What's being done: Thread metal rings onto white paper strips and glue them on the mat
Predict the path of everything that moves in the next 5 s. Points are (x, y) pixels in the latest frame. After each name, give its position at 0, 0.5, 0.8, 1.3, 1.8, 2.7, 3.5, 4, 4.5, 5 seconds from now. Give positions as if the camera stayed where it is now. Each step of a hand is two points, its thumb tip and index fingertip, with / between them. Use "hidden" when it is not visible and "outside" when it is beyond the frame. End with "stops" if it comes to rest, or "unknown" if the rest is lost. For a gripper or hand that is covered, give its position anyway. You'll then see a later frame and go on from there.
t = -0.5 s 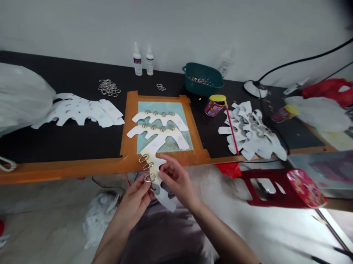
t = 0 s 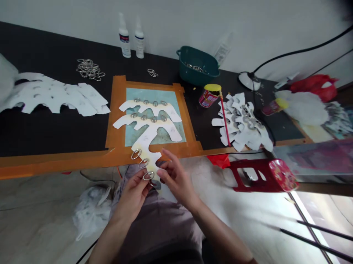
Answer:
left hand: (153, 173)/(154, 169) (151, 171)/(153, 173) (155, 174)/(154, 178) (156, 174)/(160, 176) (150, 172)/(153, 170) (155, 174)/(155, 173) (157, 176)/(156, 172) (157, 176)/(157, 174) (154, 175)/(154, 173) (157, 175)/(153, 174)
right hand: (159, 170)/(161, 152) (160, 170)/(167, 146) (165, 174)/(177, 154) (159, 175)/(167, 150) (160, 174)/(163, 149) (160, 170)/(159, 173) (159, 168)/(154, 173) (155, 170)/(156, 174) (158, 174)/(160, 176) (160, 174)/(162, 177)

